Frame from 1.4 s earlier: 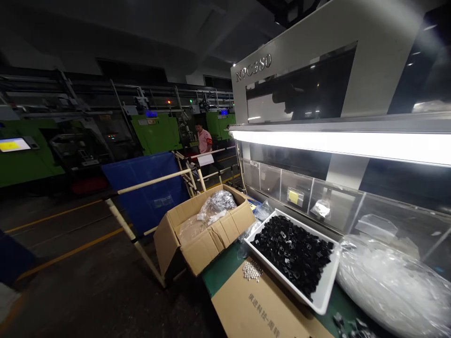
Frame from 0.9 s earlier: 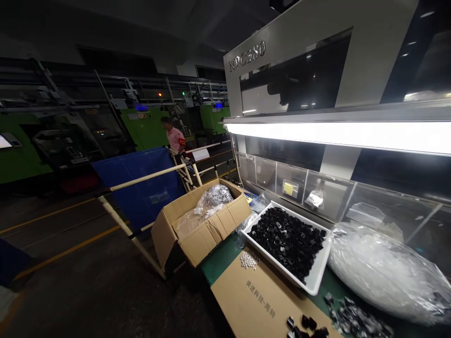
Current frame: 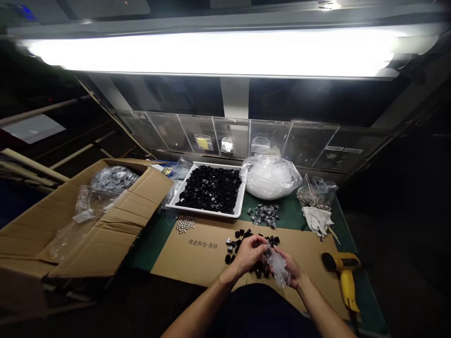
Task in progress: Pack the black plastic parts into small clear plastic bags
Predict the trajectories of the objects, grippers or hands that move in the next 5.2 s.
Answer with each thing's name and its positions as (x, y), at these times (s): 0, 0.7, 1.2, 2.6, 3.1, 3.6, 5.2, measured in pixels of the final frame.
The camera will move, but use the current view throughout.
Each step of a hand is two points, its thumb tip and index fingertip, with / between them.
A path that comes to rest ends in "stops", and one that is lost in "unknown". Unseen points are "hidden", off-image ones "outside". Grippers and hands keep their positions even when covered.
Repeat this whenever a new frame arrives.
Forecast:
bunch of small clear plastic bags: (279, 268) (275, 256) (274, 254) hidden hidden (274, 256) (301, 276)
black plastic part in clear bag: (265, 253) (262, 244) (255, 246) (251, 216) (259, 239) (258, 256) (256, 218)
left hand: (268, 247)/(267, 244) (262, 238)/(262, 239) (254, 238)/(252, 240) (253, 214)/(251, 215) (256, 234)/(259, 233) (256, 242)/(262, 247) (259, 213)/(258, 216)
right hand: (271, 247)/(264, 251) (271, 238)/(263, 238) (270, 240)/(268, 238) unknown

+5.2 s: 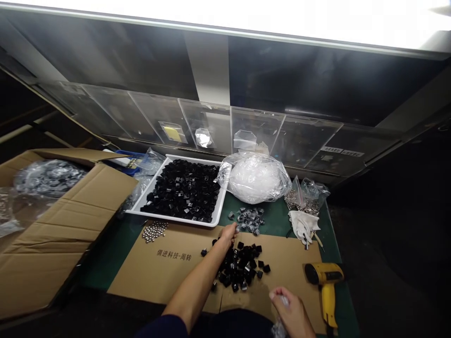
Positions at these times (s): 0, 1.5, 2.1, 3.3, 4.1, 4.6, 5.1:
bunch of small clear plastic bags: (280, 317) (237, 310) (251, 310) (244, 332) outside outside (280, 320)
black plastic part: hidden (217, 298) (210, 294) (230, 315) (226, 313) (239, 245) hidden
small clear plastic bag: hidden (226, 288) (225, 275) (233, 303) (228, 309) (241, 240) (242, 234)
left hand: (241, 223)/(239, 226) (222, 279)/(223, 282) (216, 271)/(221, 279) (236, 292)/(240, 298) (226, 287)/(233, 294) (244, 243)/(243, 243) (245, 231)/(244, 235)
right hand: (271, 292)/(273, 302) (227, 301)/(236, 286) (249, 282)/(249, 285) (240, 309)/(245, 309) (237, 320)/(242, 325) (273, 334)/(264, 330) (274, 305)/(272, 309)

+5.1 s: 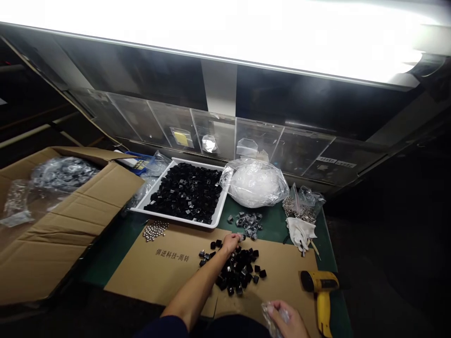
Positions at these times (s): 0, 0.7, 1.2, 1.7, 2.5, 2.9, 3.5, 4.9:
bunch of small clear plastic bags: (273, 319) (252, 320) (240, 329) (232, 334) outside outside (244, 333) (245, 332)
small clear plastic bag: (240, 238) (238, 289) (225, 302) (221, 300) (218, 302) (224, 303) (230, 312) (233, 318)
black plastic part: hidden hidden hidden (210, 305) (212, 303) (215, 305) (216, 316) (219, 322)
left hand: (243, 234)/(242, 239) (240, 290)/(241, 297) (219, 296)/(219, 302) (219, 286)/(221, 288) (217, 282)/(224, 289) (221, 284)/(227, 292) (223, 299)/(230, 298) (228, 308)/(238, 306)
right hand: (268, 303)/(266, 310) (245, 296)/(243, 288) (234, 303)/(236, 305) (229, 304)/(231, 311) (215, 316)/(223, 326) (224, 312)/(230, 323) (238, 302)/(241, 306) (239, 307)/(243, 304)

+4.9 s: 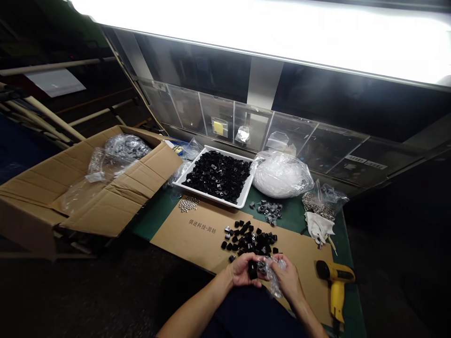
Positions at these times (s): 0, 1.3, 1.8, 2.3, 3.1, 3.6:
bunch of small clear plastic bags: (275, 279) (302, 290) hidden hidden (272, 301) (301, 302)
small clear plastic bag: (264, 269) (262, 215) (275, 218) (275, 221) (263, 274) (290, 277)
left hand: (260, 260)/(267, 262) (266, 220)/(264, 219) (278, 219)/(273, 219) (277, 219)/(276, 223) (260, 266)/(261, 269) (287, 272)/(275, 272)
right hand: (270, 260)/(272, 261) (289, 292)/(292, 291) unknown

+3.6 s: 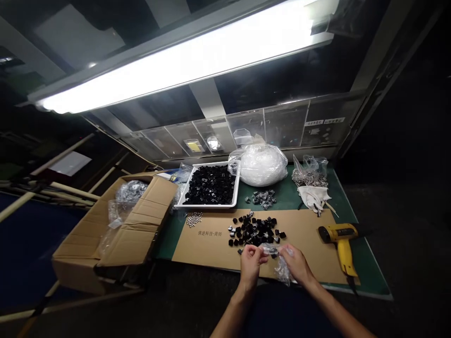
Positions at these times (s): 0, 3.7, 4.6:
bunch of small clear plastic bags: (283, 268) hidden (293, 266)
small clear plastic bag: (270, 250) (255, 257) (271, 254)
left hand: (262, 246)/(258, 250) (239, 246)/(247, 245) (267, 241)/(277, 245)

